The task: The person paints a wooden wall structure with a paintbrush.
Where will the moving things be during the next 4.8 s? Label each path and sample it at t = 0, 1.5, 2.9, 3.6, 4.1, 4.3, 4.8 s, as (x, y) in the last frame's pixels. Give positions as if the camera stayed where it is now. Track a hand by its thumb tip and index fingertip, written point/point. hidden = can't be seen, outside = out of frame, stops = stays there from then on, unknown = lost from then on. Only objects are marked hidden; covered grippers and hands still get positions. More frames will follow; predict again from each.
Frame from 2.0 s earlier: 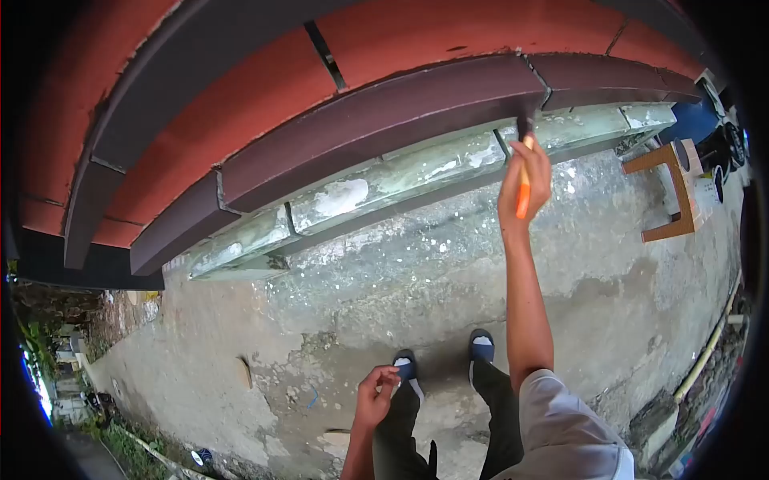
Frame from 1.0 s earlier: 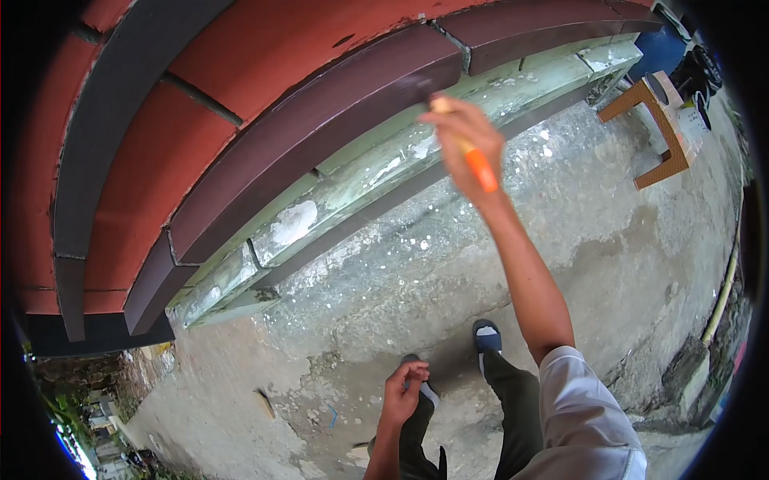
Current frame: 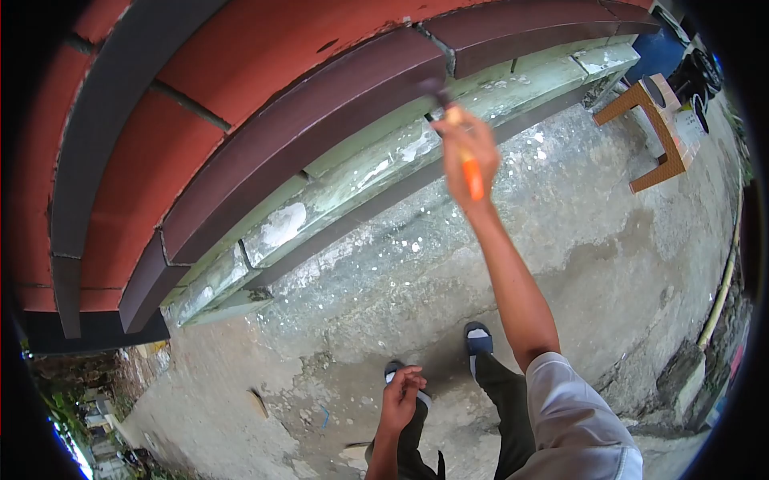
paintbrush with orange handle: (458, 133) (473, 110) (203, 287) (182, 308) (199, 297) (201, 294) (214, 295)
left hand: (417, 379)/(419, 369) (373, 449)/(377, 446) (349, 457)/(351, 453) (338, 460)/(340, 455) (342, 454)/(345, 451) (348, 452)/(349, 447) (348, 448)/(353, 445)
right hand: (446, 138)/(437, 132) (451, 109)/(439, 101) (199, 287)/(199, 290) (183, 310)/(182, 315) (195, 296)/(193, 301) (202, 299)/(197, 304) (213, 299)/(206, 303)

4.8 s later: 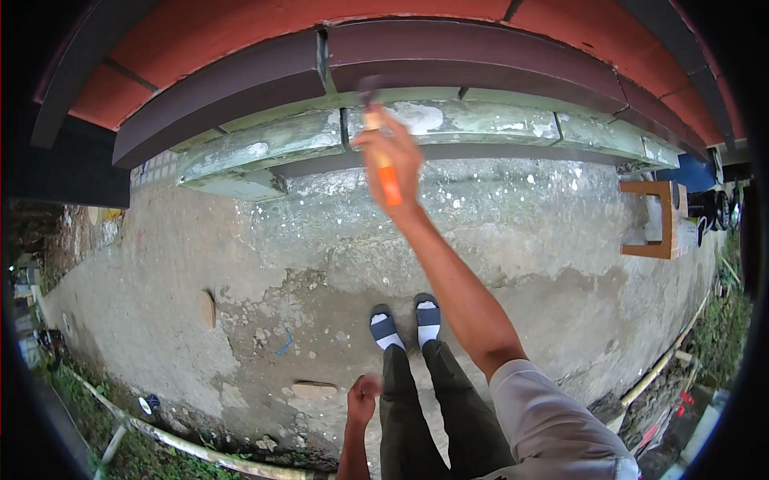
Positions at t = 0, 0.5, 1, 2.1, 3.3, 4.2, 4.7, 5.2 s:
paintbrush with orange handle: (379, 138) (495, 130) (531, 144) (354, 140) (380, 4) (586, 51) outside (528, 13)
left hand: (372, 382)/(377, 379) (371, 390)/(375, 389) (386, 358)/(387, 357) (382, 359)/(376, 366) (375, 372)/(375, 375) (376, 380)/(378, 382) (375, 373)/(378, 375) (382, 366)/(383, 372)
right hand: (364, 143)/(356, 142) (481, 122)/(473, 121) (527, 135)/(522, 130) (343, 146)/(333, 146) (352, 7)/(356, 6) (585, 53)/(592, 55) (356, 1)/(357, 8) (514, 13)/(514, 19)

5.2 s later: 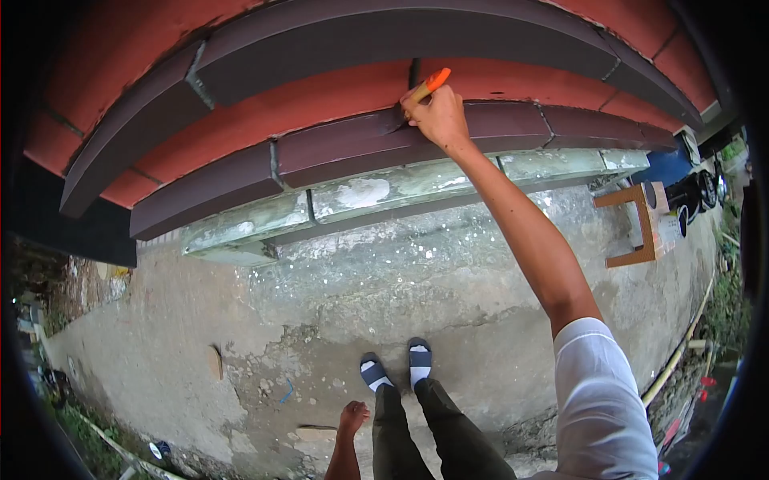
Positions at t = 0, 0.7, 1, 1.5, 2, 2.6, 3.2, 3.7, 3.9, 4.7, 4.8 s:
paintbrush with orange handle: (418, 95) (564, 107) (587, 135) (513, 180) (511, 184) (489, 189) (399, 206) (451, 181) (354, 207) (275, 230) (306, 220)
left hand: (363, 402)/(366, 407) (381, 394)/(382, 396) (382, 394)/(384, 397) (378, 387)/(379, 390) (390, 381)/(389, 384) (392, 382)/(392, 386) (388, 387)/(389, 392) (360, 395)/(364, 398) (355, 398)/(358, 400) (334, 407)/(338, 409) (332, 406)/(336, 409)
right hand: (404, 100)/(409, 103) (552, 107)/(556, 109) (576, 130)/(579, 124) (510, 180)/(512, 176) (507, 185)/(505, 181) (489, 189)/(489, 184) (401, 205)/(400, 203) (444, 175)/(438, 172) (346, 209)/(338, 208) (272, 236)/(265, 237) (299, 223)/(292, 223)

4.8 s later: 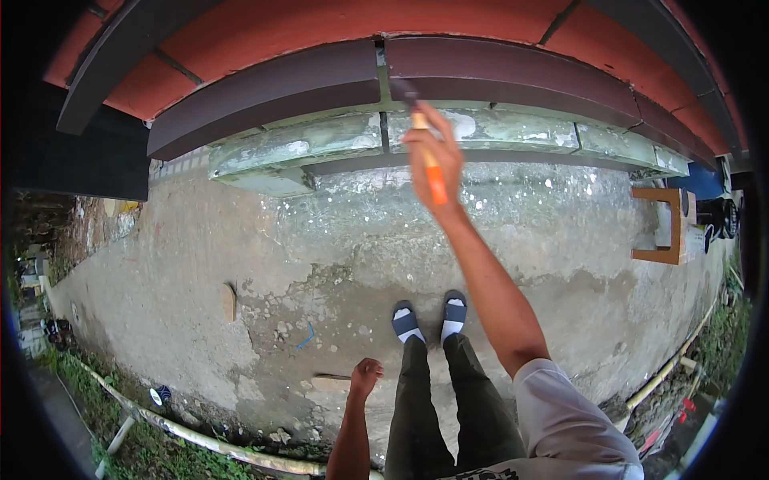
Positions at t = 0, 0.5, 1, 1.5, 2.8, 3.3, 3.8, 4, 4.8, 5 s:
paintbrush with orange handle: (424, 138) (385, 147) (585, 149) (660, 151) (657, 88) (609, 57) (488, 21) (431, 16) (668, 111) (700, 246)
left hand: (375, 362)/(379, 365) (372, 363)/(377, 365) (422, 355)/(424, 358) (449, 343)/(449, 348) (458, 340)/(460, 343) (446, 350)/(449, 354) (428, 363)/(431, 369) (419, 368)/(421, 376) (378, 396)/(382, 400) (371, 395)/(375, 396)
right hand: (412, 140)/(405, 138) (378, 152)/(373, 153) (580, 144)/(574, 142) (657, 145)/(661, 137) (653, 89)/(653, 91) (605, 58)/(607, 61) (478, 23)/(486, 34) (416, 17)/(421, 25) (661, 101)/(661, 100) (701, 237)/(698, 233)

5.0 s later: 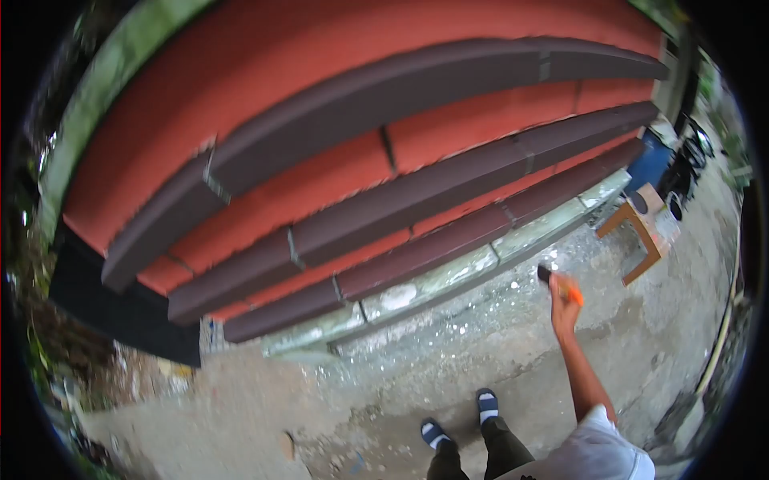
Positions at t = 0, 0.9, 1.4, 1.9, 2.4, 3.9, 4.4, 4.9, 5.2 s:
paintbrush with orange handle: (561, 286) (691, 354) (713, 326) (731, 290) (732, 236) (669, 219) (694, 194) (708, 159) (707, 154)
left hand: (392, 470)/(396, 472) (507, 398)/(502, 398) (566, 369)/(561, 371) (660, 274)/(658, 279) (655, 290)/(654, 296) (684, 284)/(683, 290) (678, 254)/(677, 260) (675, 258)/(673, 262) (677, 293)/(674, 295)
right hand: (554, 281)/(555, 279) (696, 350)/(692, 346) (717, 326)/(713, 323) (734, 288)/(731, 288) (734, 234)/(731, 234) (667, 214)/(666, 219) (696, 192)/(693, 193) (711, 158)/(705, 156) (710, 153)/(704, 150)

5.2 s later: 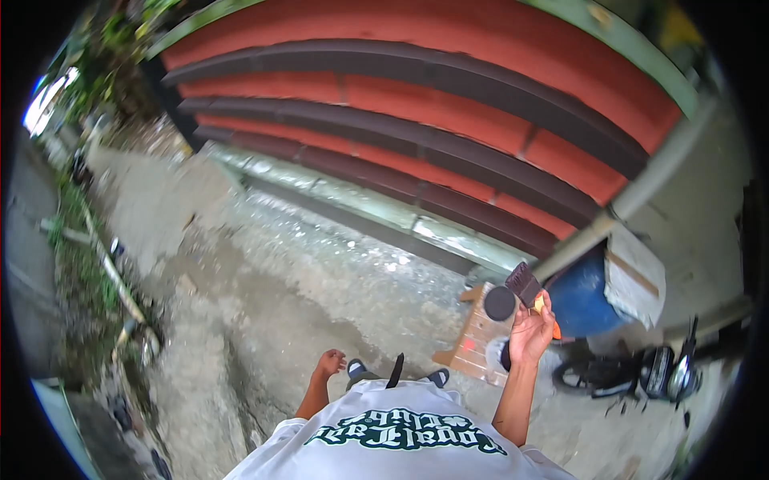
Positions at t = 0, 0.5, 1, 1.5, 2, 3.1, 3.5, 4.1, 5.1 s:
paintbrush with orange handle: (537, 302) (295, 236) (211, 200) (189, 167) (189, 147) (213, 127) stops
left hand: (341, 355)/(344, 357) (280, 417)/(286, 417) (245, 377)/(250, 377) (213, 344)/(218, 344) (168, 289)/(171, 290) (151, 220)/(154, 224) (154, 194)/(156, 198) (156, 185)/(157, 188) (158, 186)/(159, 190)
right hand: (546, 310)/(543, 293) (297, 237)/(302, 227) (210, 199)/(212, 194) (187, 166)/(190, 165) (185, 145)/(192, 142) (212, 125)/(215, 123) stops

